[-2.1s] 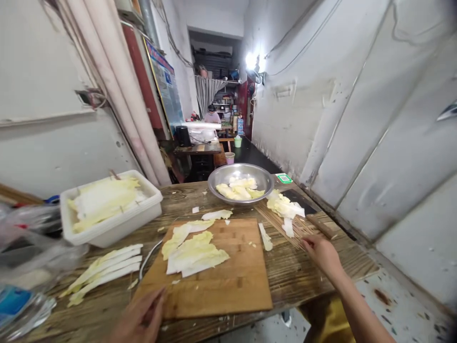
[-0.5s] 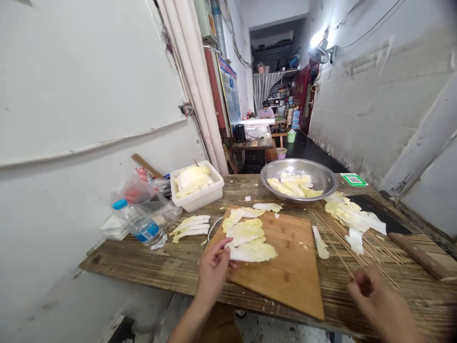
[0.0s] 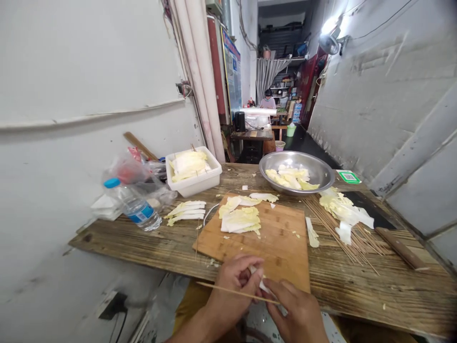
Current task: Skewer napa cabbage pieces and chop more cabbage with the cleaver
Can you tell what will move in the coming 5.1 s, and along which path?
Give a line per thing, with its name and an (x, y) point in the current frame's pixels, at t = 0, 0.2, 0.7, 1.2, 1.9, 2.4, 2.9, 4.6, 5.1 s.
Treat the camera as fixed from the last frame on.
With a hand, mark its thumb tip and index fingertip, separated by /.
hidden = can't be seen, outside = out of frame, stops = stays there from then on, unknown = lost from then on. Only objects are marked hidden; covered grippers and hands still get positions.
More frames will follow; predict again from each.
bamboo skewer: (238, 293) (248, 287) (272, 275) (276, 288) (330, 317) (331, 320) (349, 334) hidden hidden
broad napa cabbage piece: (261, 282) (265, 276) (247, 280) (253, 286) (257, 292) (260, 294) (260, 292) outside outside
left hand: (264, 272)/(266, 261) (266, 278)/(263, 256) (247, 253)/(251, 255) (254, 261)/(256, 264) (261, 273)/(263, 279) (264, 277)/(267, 284) (272, 301)/(268, 297) outside outside
right hand: (270, 294)/(260, 281) (268, 289)/(260, 286) (293, 293)/(285, 293) (285, 307)/(274, 290) (315, 320)/(295, 294) (317, 317)/(294, 295) (328, 332)/(301, 307) unknown

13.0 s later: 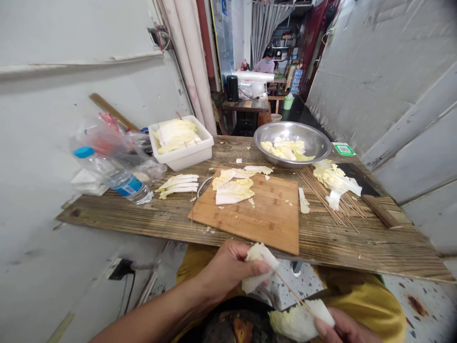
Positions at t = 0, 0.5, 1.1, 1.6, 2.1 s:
bamboo skewer: hidden (289, 284) (313, 254) (304, 253) (295, 252)
broad napa cabbage piece: hidden (292, 309) (296, 264) stops
napa cabbage piece: (259, 264) (271, 275) (295, 246) (291, 248) (287, 249)
narrow napa cabbage piece: (234, 195) (234, 195) (234, 195) (234, 194) (243, 207)
left hand: (272, 267)/(270, 276) (282, 275)/(281, 278) (257, 222)/(257, 213) (224, 205)/(224, 197) (233, 206)/(235, 208)

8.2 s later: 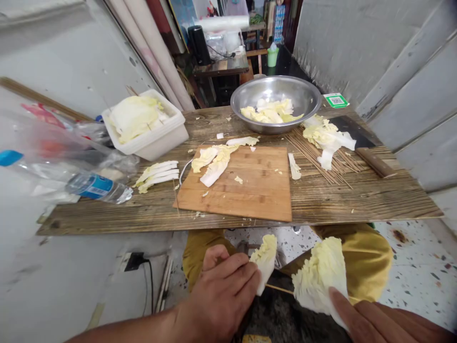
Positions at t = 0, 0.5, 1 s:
bamboo skewer: hidden (290, 297) (303, 224)
broad napa cabbage piece: hidden (297, 270) (289, 240)
napa cabbage piece: hidden (287, 274) (281, 228)
narrow napa cabbage piece: (264, 261) (269, 263) (271, 220)
left hand: (258, 284)/(264, 276) (263, 288)/(267, 286) (237, 232)/(231, 206)

